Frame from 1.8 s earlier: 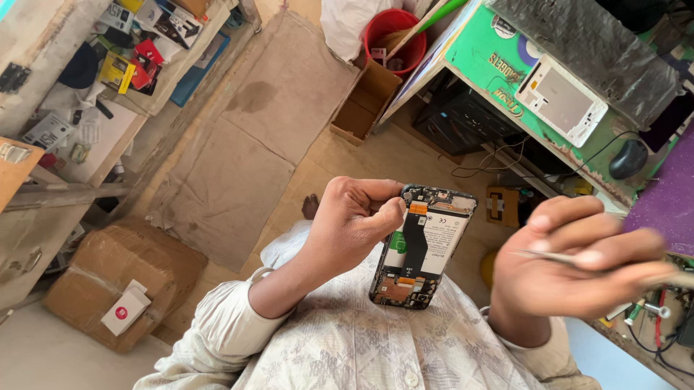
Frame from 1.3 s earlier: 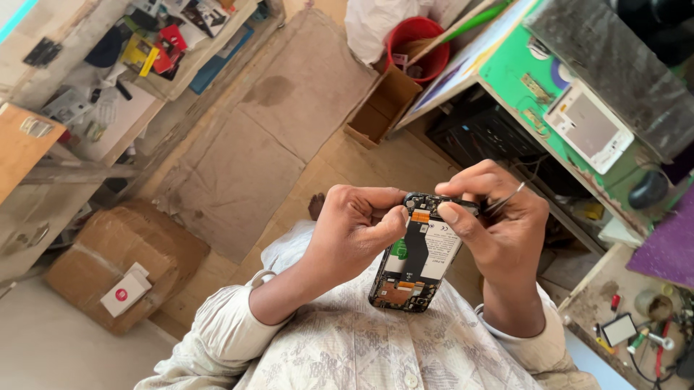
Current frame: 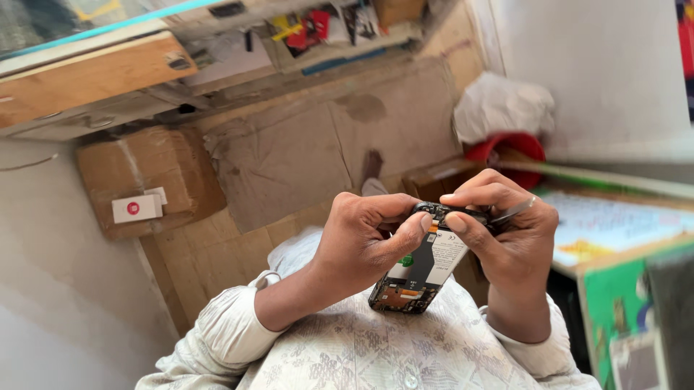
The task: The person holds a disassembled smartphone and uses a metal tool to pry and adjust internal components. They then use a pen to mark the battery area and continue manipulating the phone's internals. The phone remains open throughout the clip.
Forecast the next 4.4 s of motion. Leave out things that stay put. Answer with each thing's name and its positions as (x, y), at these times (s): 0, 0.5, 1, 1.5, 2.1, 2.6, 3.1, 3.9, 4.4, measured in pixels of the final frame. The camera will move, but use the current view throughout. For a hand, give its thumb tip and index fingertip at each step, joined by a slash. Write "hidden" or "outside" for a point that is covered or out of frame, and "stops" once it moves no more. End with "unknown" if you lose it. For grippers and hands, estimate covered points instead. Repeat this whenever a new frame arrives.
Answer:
opened smartphone: (423, 260) (412, 92) (317, 12) outside outside outside outside outside outside
metal tweezers: (512, 211) outside outside outside outside outside outside outside outside
left hand: (426, 219)/(424, 223) (385, 33)/(401, 45) outside outside outside outside outside outside outside
right hand: (449, 217)/(451, 200) outside outside outside outside outside outside outside outside

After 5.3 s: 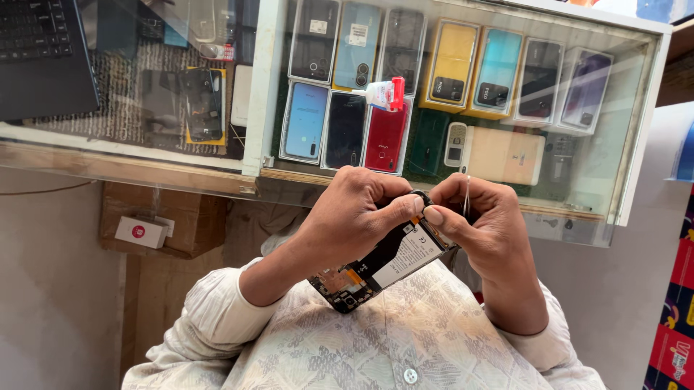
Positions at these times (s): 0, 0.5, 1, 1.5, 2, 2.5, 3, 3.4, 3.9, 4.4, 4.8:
opened smartphone: (385, 257) (382, 244) (386, 251) (385, 261) (384, 266) (384, 272) (386, 272) (380, 213) (367, 151) (371, 155) (372, 158)
metal tweezers: (466, 199) (480, 189) (473, 184) (457, 177) (455, 183) (454, 189) (471, 194) (489, 182) (447, 187) (455, 190) (452, 191)
left hand: (422, 201)/(411, 218) (396, 197)/(417, 196) (416, 207)/(421, 214) (422, 218)/(420, 230) (423, 225)/(420, 236) (424, 229)/(407, 248) (414, 237)/(428, 233) (283, 153)/(379, 174) (397, 206)/(360, 138) (400, 213)/(348, 130) (399, 218)/(352, 131)
right hand: (431, 211)/(431, 208) (432, 203)/(434, 199) (436, 208)/(427, 198) (432, 222)/(435, 210) (433, 226)/(438, 216) (426, 227)/(441, 219) (439, 235)/(442, 229) (450, 196)/(446, 193) (410, 203)/(410, 199) (418, 209)/(414, 202) (411, 216)/(412, 205)

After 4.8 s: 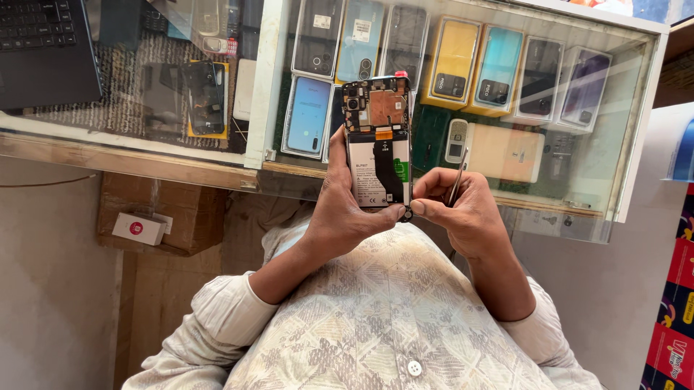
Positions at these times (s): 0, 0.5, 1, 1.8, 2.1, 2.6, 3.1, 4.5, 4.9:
opened smartphone: (377, 147) (382, 151) (382, 149) (392, 159) (393, 161) (394, 165) (396, 170) (402, 176) (404, 181)
metal tweezers: (457, 181) (458, 178) (459, 174) (468, 158) (472, 161) (476, 162) (478, 161) (486, 162) (470, 180)
left hand: (404, 206)/(357, 119) (405, 208)/(366, 119) (404, 205)/(364, 115) (407, 216)/(372, 128) (405, 217)/(372, 129) (406, 222)/(374, 130) (406, 227)/(376, 137) (410, 234)/(380, 145) (410, 238)/(375, 147)
right hand: (415, 206)/(416, 196) (414, 203)/(413, 194) (414, 190)/(415, 180) (426, 167)/(420, 166) (424, 173)/(421, 162) (430, 170)/(426, 164) (430, 175)/(428, 167) (440, 170)/(433, 165) (427, 184)/(423, 189)

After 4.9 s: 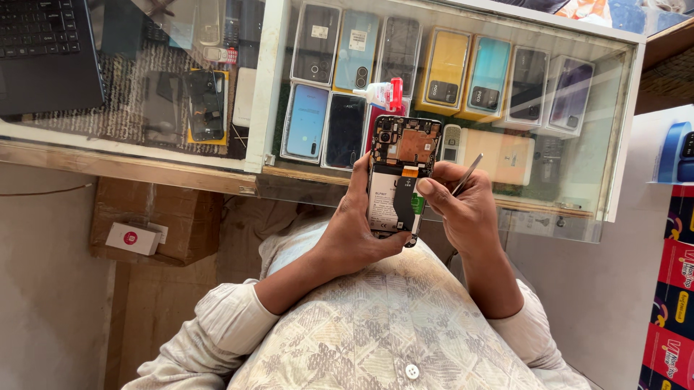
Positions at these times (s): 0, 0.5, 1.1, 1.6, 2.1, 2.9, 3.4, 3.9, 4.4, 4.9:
opened smartphone: (402, 179) (403, 194) (391, 232) (393, 232) (393, 226) (400, 225) (405, 229) (413, 240) (417, 251) (418, 253)
metal tweezers: (466, 177) (467, 189) (463, 232) (461, 229) (481, 226) (453, 267) (476, 287) (514, 270) (508, 271) (514, 265)
left hand: (410, 234)/(374, 146) (406, 232)/(392, 178) (397, 221)/(400, 208) (400, 226)/(402, 209) (400, 226)/(401, 204) (406, 229)/(408, 202) (412, 239)/(414, 209) (418, 248)/(424, 217) (418, 258)/(430, 222) (421, 267)/(429, 228)
right hand: (424, 182)/(421, 187) (414, 205)/(409, 186) (400, 245)/(400, 218) (403, 249)/(401, 220) (421, 229)/(432, 201) (418, 226)/(426, 212) (423, 240)/(442, 227) (440, 247)/(459, 210) (429, 254)/(447, 223) (428, 252)/(447, 228)

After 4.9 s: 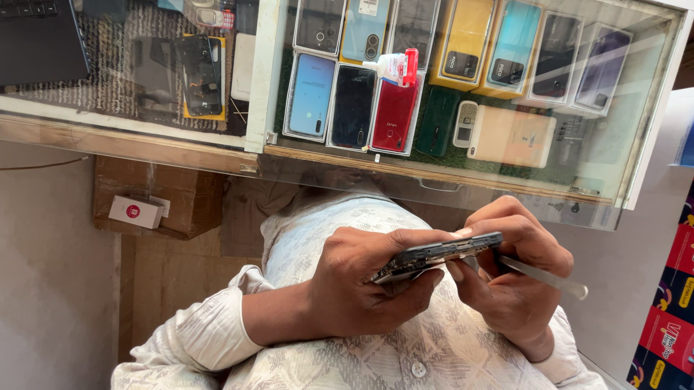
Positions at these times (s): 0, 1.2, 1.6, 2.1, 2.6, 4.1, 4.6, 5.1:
opened smartphone: (434, 258) (377, 201) (364, 181) (363, 174) (375, 192) (395, 201) (397, 203) (397, 207)
metal tweezers: (540, 276) (468, 236) (446, 225) (442, 212) (479, 183) (497, 165) (496, 182) (495, 177)
left hand: (437, 275)/(450, 236) (377, 185)/(378, 172) (364, 164)/(359, 150) (363, 151)/(361, 135) (388, 166)/(395, 145) (417, 180)/(417, 166) (420, 184)/(418, 170) (421, 187)/(422, 173)
right hand: (444, 255)/(467, 231) (417, 240)/(412, 210) (400, 234)/(401, 232) (399, 221)/(396, 218) (427, 191)/(420, 170) (436, 182)/(436, 176) (439, 179)/(436, 176) (440, 179)/(434, 181)

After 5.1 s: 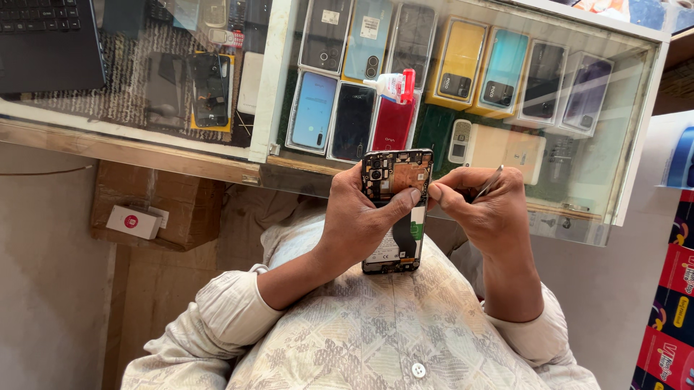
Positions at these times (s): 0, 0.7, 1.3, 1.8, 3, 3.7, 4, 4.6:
metal tweezers: (487, 185) (485, 184) (485, 174) (487, 187) (492, 172) (497, 167) (500, 148) (480, 140)
right hand: (435, 187)/(430, 189) (432, 194)/(431, 197) (437, 192)/(434, 194) (434, 192)/(434, 190) (441, 183)/(437, 189) (447, 170)/(439, 166) (445, 166)/(441, 158) (432, 152)/(433, 153)

